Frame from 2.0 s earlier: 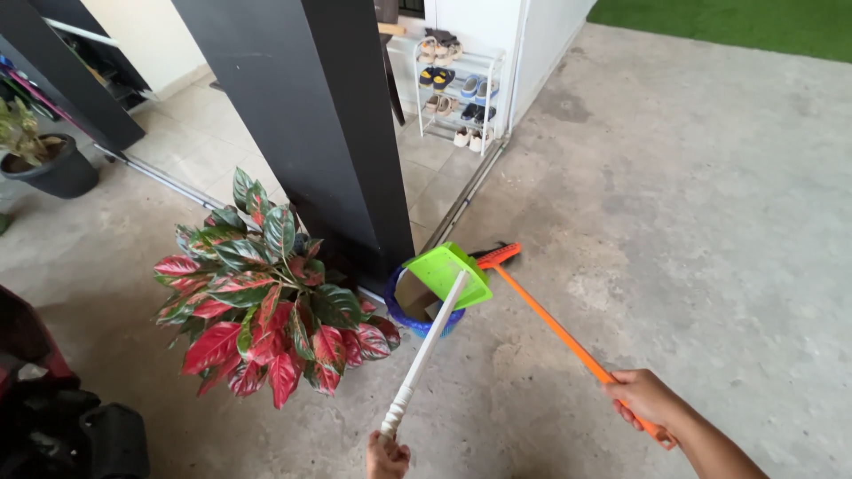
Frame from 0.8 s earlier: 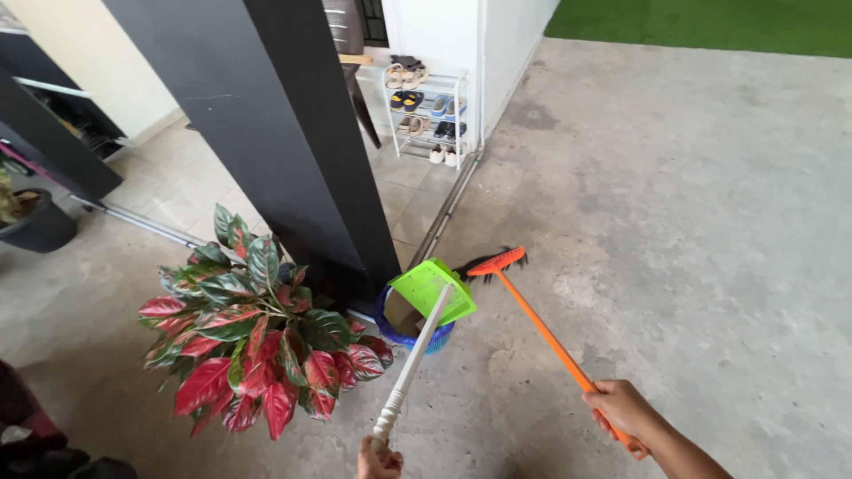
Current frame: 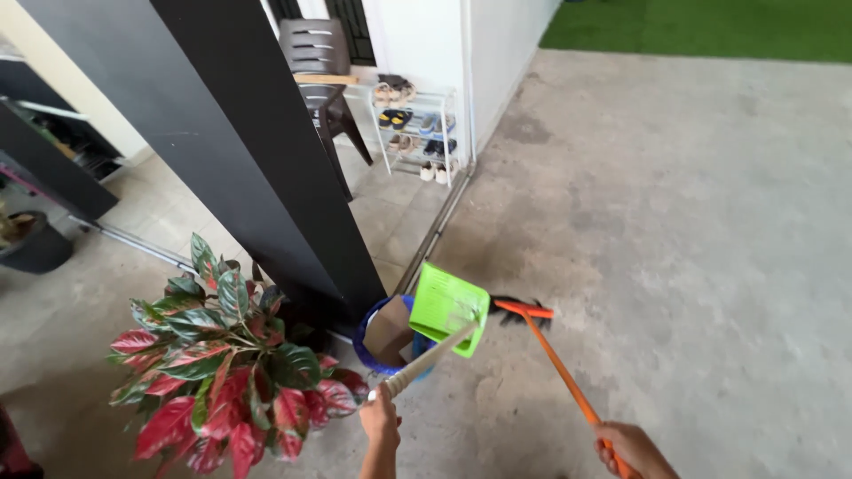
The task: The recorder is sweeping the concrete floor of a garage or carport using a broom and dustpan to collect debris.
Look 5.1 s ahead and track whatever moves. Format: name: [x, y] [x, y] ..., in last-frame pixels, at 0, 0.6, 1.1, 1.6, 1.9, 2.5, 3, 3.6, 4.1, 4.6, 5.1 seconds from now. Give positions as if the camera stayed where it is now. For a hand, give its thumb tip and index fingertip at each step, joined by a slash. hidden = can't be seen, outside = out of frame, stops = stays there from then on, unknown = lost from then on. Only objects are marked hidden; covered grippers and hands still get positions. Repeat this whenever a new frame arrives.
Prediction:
green dustpan with white handle: [449, 310] [516, 326] [487, 306] [448, 275] [447, 275] [434, 254] stops
orange broom with black bristles: [556, 362] [596, 290] [517, 260] [514, 235] [499, 235] [430, 197] [375, 192] [438, 190] [408, 191] [409, 160] [408, 163]
left hand: [382, 380]/[389, 396] [487, 332]/[467, 333] [467, 292]/[453, 300] [458, 258]/[444, 272] [448, 252]/[436, 270] [413, 219]/[394, 218] [320, 96]/[306, 93] [325, 98]/[309, 96] [330, 99]/[307, 94] [322, 101]/[302, 99] [325, 97]/[309, 94]
right hand: [593, 425]/[597, 438] [632, 339]/[631, 346] [558, 293]/[562, 304] [554, 269]/[555, 276] [540, 250]/[541, 253] [478, 206]/[479, 213] [407, 201]/[410, 206] [478, 180]/[480, 184] [433, 196]/[445, 201] [439, 165]/[447, 169] [416, 161]/[416, 165]

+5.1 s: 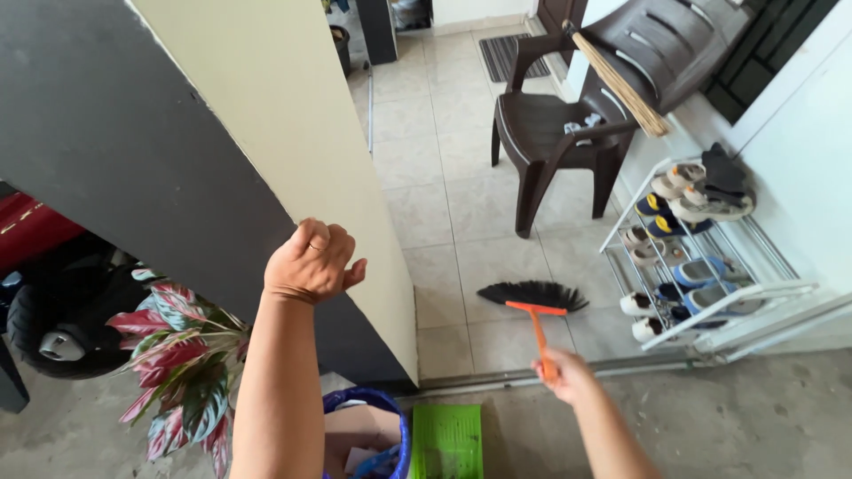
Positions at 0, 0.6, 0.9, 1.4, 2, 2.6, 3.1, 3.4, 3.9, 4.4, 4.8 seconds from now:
orange broom with black bristles: [539, 333] [560, 311] [552, 260] [551, 323] [543, 333] [541, 296] [580, 329] [582, 342] [558, 397] [468, 473] [444, 382]
left hand: [361, 258]/[334, 242] [363, 254]/[335, 242] [362, 252]/[340, 241] [363, 257]/[341, 242] [367, 264]/[345, 249] [332, 265]/[310, 255] [315, 269]/[291, 266] [315, 270]/[296, 273] [339, 268]/[319, 270] [343, 263]/[326, 260] [335, 267]/[320, 263]
right hand: [549, 344]/[547, 345] [562, 317]/[563, 315] [560, 286]/[560, 281] [548, 369]/[555, 348] [552, 357]/[547, 348] [539, 333]/[537, 336] [568, 361]/[569, 360] [573, 373]/[574, 375] [538, 431]/[537, 432] outside [454, 447]/[455, 436]

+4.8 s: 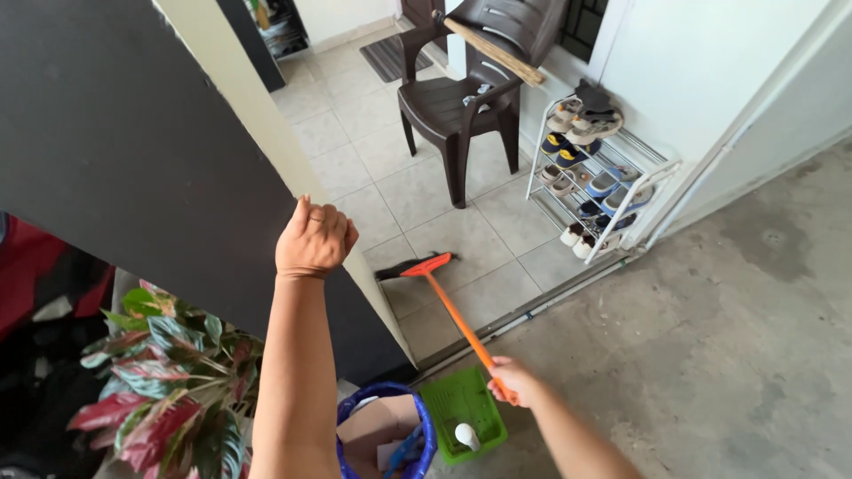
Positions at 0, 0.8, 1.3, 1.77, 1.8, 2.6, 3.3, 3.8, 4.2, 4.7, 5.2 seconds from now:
green dustpan with white handle: [461, 415] [461, 415] [461, 415] [463, 409] [464, 408] [521, 389] [514, 394] [507, 393] [487, 406] [474, 414] [462, 428]
orange broom with black bristles: [459, 319] [556, 390] [585, 374] [641, 391] [653, 387] [685, 363] [675, 360] [686, 375] [592, 414] [607, 396] [574, 442]
left hand: [349, 217]/[333, 219] [353, 218]/[340, 219] [454, 353]/[438, 342] [486, 427]/[462, 418] [486, 430]/[462, 421] [542, 416]/[532, 400] [538, 401]/[518, 393] [520, 394]/[503, 391] [491, 408]/[475, 407] [476, 422]/[458, 423] [465, 456]/[449, 462]
right hand: [490, 367]/[487, 360] [611, 452]/[606, 451] [631, 451]/[621, 443] outside/[712, 471] outside/[722, 472] [714, 424]/[712, 426] [708, 417]/[704, 417] [765, 465]/[753, 457] outside/[637, 478] outside/[631, 471] outside

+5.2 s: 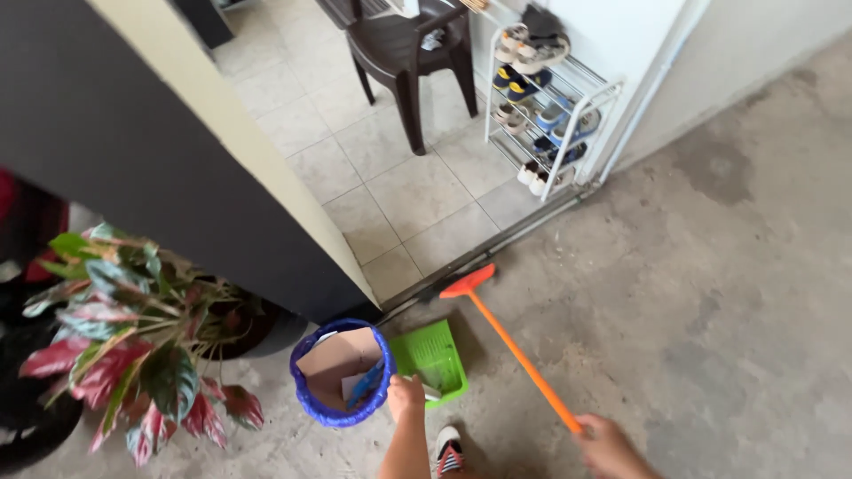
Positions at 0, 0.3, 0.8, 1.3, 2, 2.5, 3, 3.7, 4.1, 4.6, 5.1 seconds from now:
green dustpan with white handle: [429, 363] [440, 391] [425, 436] outside outside outside outside outside outside outside outside
orange broom with black bristles: [516, 351] [499, 397] [459, 402] [477, 417] [492, 475] outside outside outside outside outside outside
left hand: [416, 374]/[401, 380] [425, 401]/[410, 407] [411, 456]/[394, 457] outside outside outside outside outside outside outside outside
right hand: [576, 431]/[572, 422] [560, 452]/[555, 445] [508, 455]/[506, 450] outside/[521, 476] outside outside outside outside outside outside outside

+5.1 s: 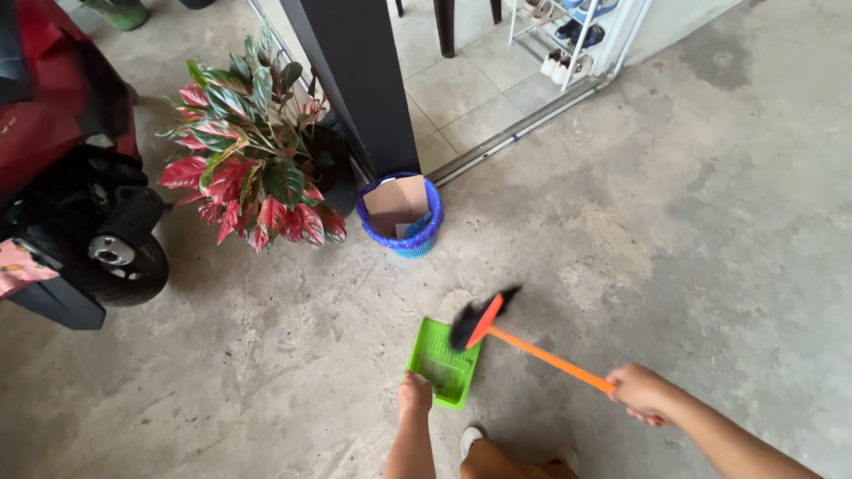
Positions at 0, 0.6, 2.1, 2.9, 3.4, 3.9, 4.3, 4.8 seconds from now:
green dustpan with white handle: [445, 362] [424, 362] [375, 367] [306, 357] [295, 353] [273, 374] stops
orange broom with black bristles: [549, 358] [521, 339] [464, 348] [350, 292] [353, 310] [301, 278] [337, 336] [323, 312]
left hand: [428, 378]/[413, 371] [409, 379]/[395, 377] [357, 379]/[339, 380] [280, 374]/[265, 374] [266, 368]/[252, 368] [243, 408]/[228, 407] [248, 404]/[232, 405] [251, 404]/[234, 404]
right hand: [612, 395]/[605, 389] [563, 378]/[561, 376] [529, 372]/[523, 369] [380, 323]/[379, 327] [416, 337]/[415, 334] [335, 314]/[337, 311] [387, 352]/[384, 352] [364, 344]/[365, 342]

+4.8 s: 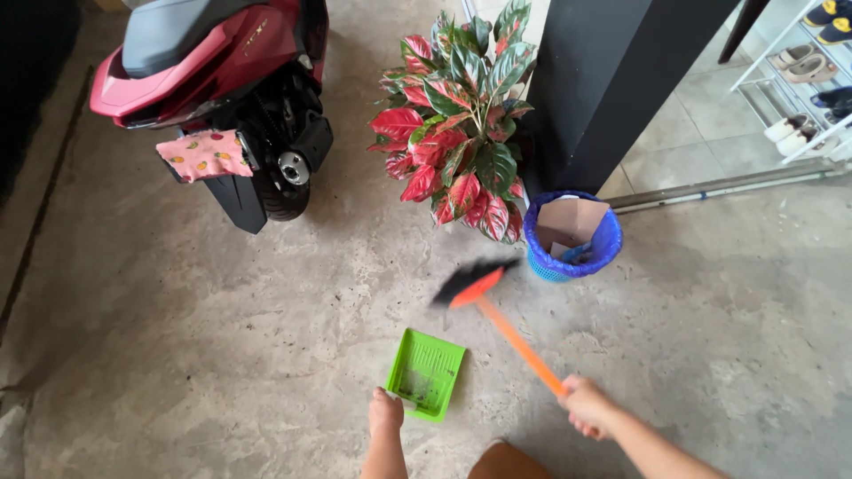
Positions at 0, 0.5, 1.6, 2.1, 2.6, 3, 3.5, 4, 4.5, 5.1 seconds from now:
green dustpan with white handle: [425, 375] [411, 382] [403, 403] [411, 397] [428, 401] [528, 398] [720, 351] [657, 272] [635, 233] [626, 230]
orange broom with black bristles: [516, 342] [523, 353] [496, 382] [542, 332] [574, 416] [736, 426] outside outside [833, 359] [742, 358]
left hand: [399, 395]/[381, 387] [381, 405]/[363, 399] [375, 425]/[356, 422] [379, 422]/[363, 412] [400, 404]/[387, 393] [482, 375]/[469, 360] [550, 340]/[541, 344] [513, 354]/[524, 360] [486, 329]/[498, 337] [469, 310]/[478, 319]
right hand: [561, 399]/[559, 395] [610, 405]/[600, 398] [548, 424]/[545, 422] [599, 397]/[592, 386] outside outside outside outside outside outside/[800, 475]

